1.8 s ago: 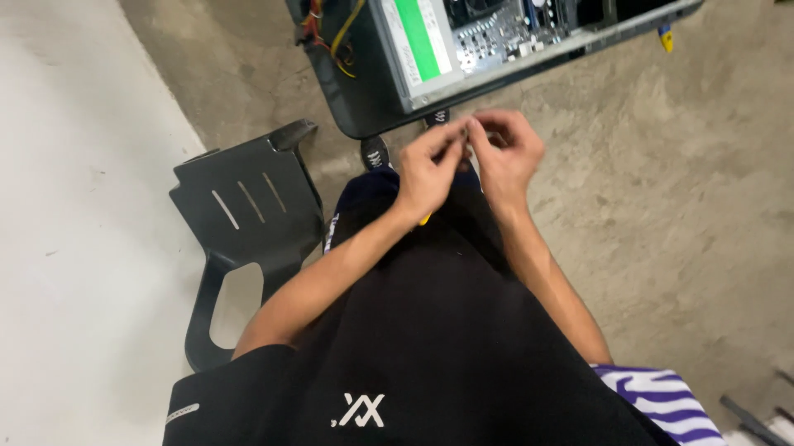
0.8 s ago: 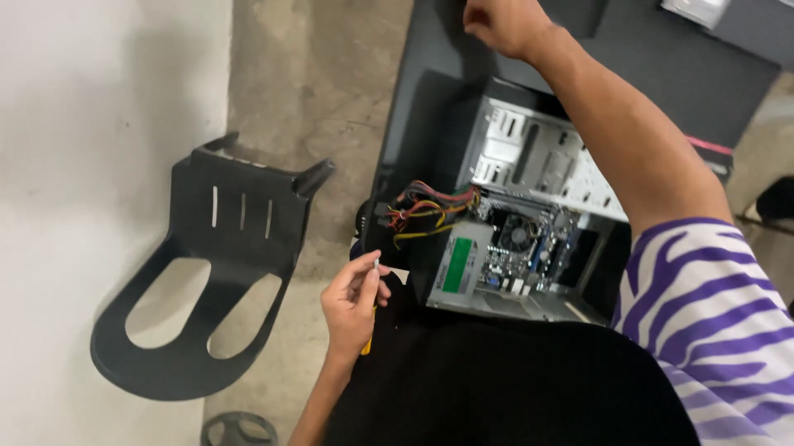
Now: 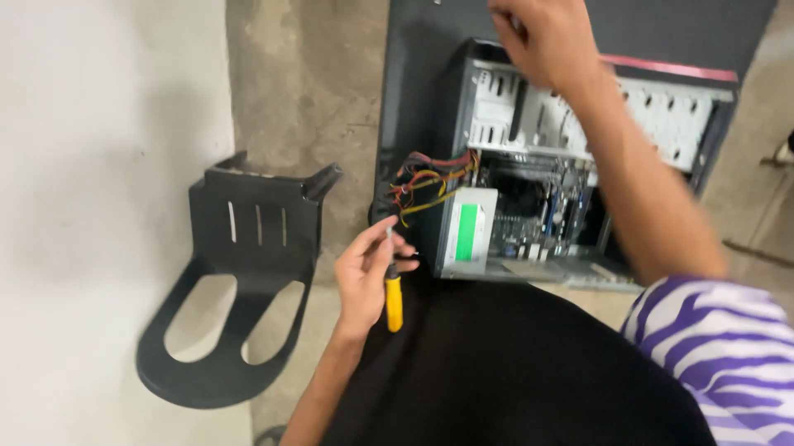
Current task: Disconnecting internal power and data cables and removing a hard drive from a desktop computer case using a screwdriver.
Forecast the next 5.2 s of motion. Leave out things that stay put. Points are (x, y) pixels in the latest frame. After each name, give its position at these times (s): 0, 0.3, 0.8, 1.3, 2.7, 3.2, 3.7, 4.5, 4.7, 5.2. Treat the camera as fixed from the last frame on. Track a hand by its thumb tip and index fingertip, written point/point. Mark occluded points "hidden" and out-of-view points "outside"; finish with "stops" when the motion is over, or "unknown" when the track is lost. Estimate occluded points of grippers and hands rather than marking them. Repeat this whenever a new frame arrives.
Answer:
yellow-handled screwdriver: (392, 285) (453, 275) (437, 319) (425, 275) (426, 292) (425, 292) (425, 296) (432, 282) stops
left hand: (391, 241)/(396, 220) (444, 255)/(447, 237) (454, 292)/(457, 280) (435, 265)/(436, 256) (436, 269)/(435, 255) (435, 271)/(433, 259) (435, 272)/(423, 277) (441, 271)/(442, 258) stops
right hand: (501, 25)/(502, 32) (462, 279)/(448, 273) (429, 332)/(421, 318) (421, 284)/(418, 270) (426, 299)/(417, 301) (425, 298)/(414, 298) (424, 299)/(413, 297) (423, 292)/(421, 290) (425, 301)/(420, 292) (417, 302)/(433, 301)

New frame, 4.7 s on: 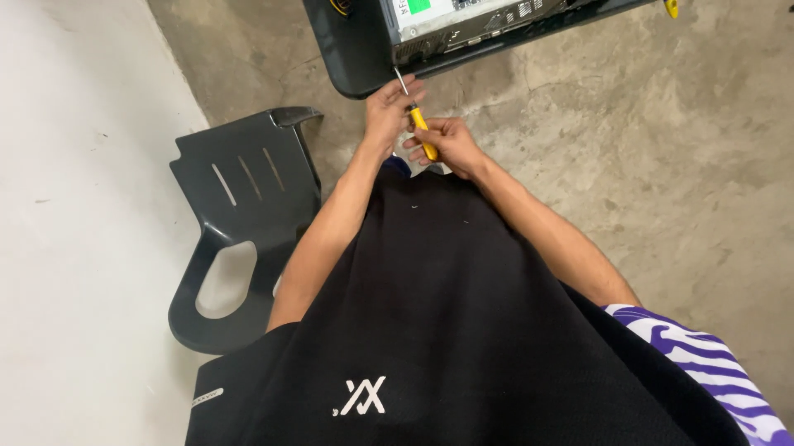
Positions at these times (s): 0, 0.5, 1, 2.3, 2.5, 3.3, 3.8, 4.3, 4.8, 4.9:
yellow-handled screwdriver: (416, 115) (415, 116) (418, 111) (413, 113) (412, 113) (415, 112) (411, 115) (413, 135) (383, 118) (388, 122)
small metal screw: hidden (396, 66) hidden hidden hidden hidden (395, 71) (393, 88) (326, 64) hidden
left hand: (422, 92)/(416, 78) (422, 94)/(416, 82) (397, 70)/(400, 69) (396, 71)/(396, 68) (392, 72)/(397, 69) (392, 70)/(395, 69) (392, 69)/(395, 67) (388, 85)/(391, 86) (322, 53)/(317, 69) (282, 19)/(272, 36)
right hand: (413, 130)/(407, 130) (407, 138)/(425, 131) (405, 133)/(427, 126) (400, 115)/(414, 105) (411, 102)/(408, 96) (408, 91)/(405, 91) (401, 96)/(405, 92) (397, 120)/(404, 110) (363, 108)/(371, 100) (367, 110)/(375, 101)

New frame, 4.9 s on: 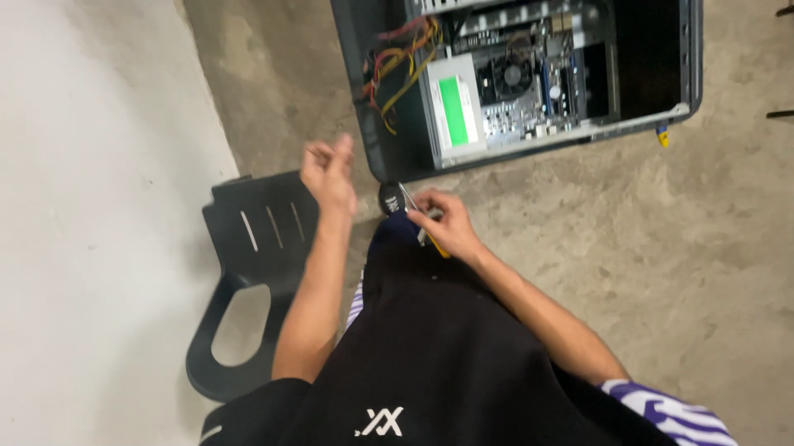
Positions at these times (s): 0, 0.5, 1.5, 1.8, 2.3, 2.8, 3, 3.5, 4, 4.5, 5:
yellow-handled screwdriver: (423, 223) (453, 249) (458, 258) (459, 239) (465, 218) (472, 203) stops
left hand: (345, 136)/(334, 147) outside outside (365, 145)/(357, 146) (471, 189)/(470, 187) (475, 177)/(474, 173) (474, 176)/(474, 172) (480, 176)/(470, 170) (478, 167)/(472, 162) (467, 163)/(474, 156) (472, 161)/(472, 156)
right hand: (407, 212)/(413, 204) (445, 232)/(449, 229) (459, 237)/(453, 238) (455, 237)/(450, 217) (461, 219)/(462, 214) (469, 213)/(465, 206) (472, 212)/(465, 206) (477, 212)/(467, 204) (472, 217)/(473, 208) (485, 210)/(472, 209) (480, 209)/(473, 210)

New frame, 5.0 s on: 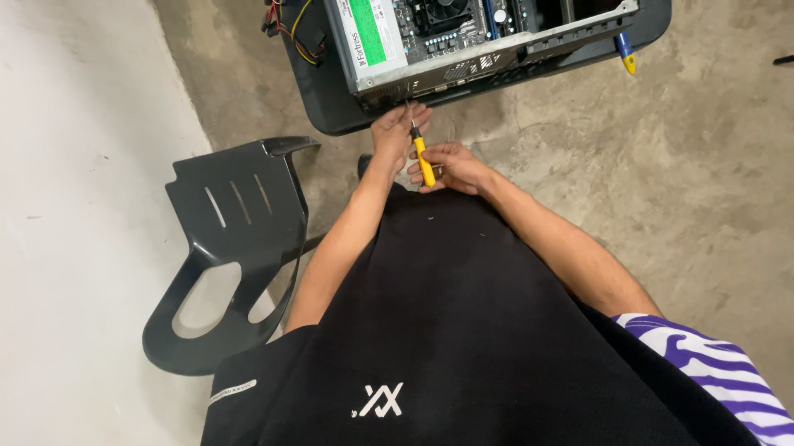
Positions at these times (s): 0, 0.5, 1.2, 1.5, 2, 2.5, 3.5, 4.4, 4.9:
yellow-handled screwdriver: (419, 146) (421, 147) (423, 145) (424, 145) (430, 164) (427, 171) (421, 154) outside outside
small metal screw: hidden hidden (407, 103) (407, 103) hidden hidden outside hidden hidden
left hand: (411, 104)/(414, 101) (412, 105)/(409, 103) (404, 98)/(401, 102) (405, 99)/(403, 103) (395, 115)/(391, 119) (254, 57)/(248, 57) outside outside (413, 14)/outside
right hand: (416, 151)/(413, 155) (415, 151)/(411, 154) (411, 160)/(421, 155) (414, 162)/(422, 156) (420, 180)/(426, 174) (417, 187)/(426, 182) (412, 174)/(417, 175) outside outside

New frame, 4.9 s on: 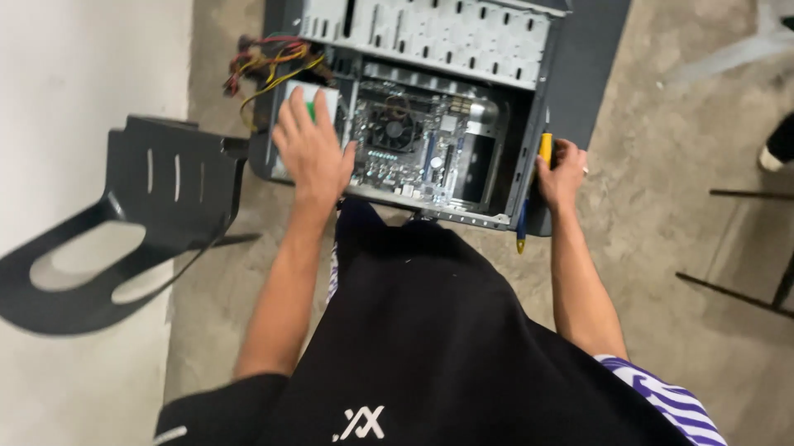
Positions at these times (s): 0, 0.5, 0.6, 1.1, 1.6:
blue-handled brush with yellow bristles: (522, 221) (530, 207) (527, 217) (575, 229) (320, 114)
left hand: (357, 143)/(320, 88) (353, 130)/(336, 71) (353, 125)/(336, 68) (314, 103)/(315, 73) (297, 156)/(288, 118)
right hand: (540, 155)/(557, 140) (518, 215)/(537, 206) (517, 222)/(528, 213) (534, 220)/(534, 248) (323, 174)/(318, 86)

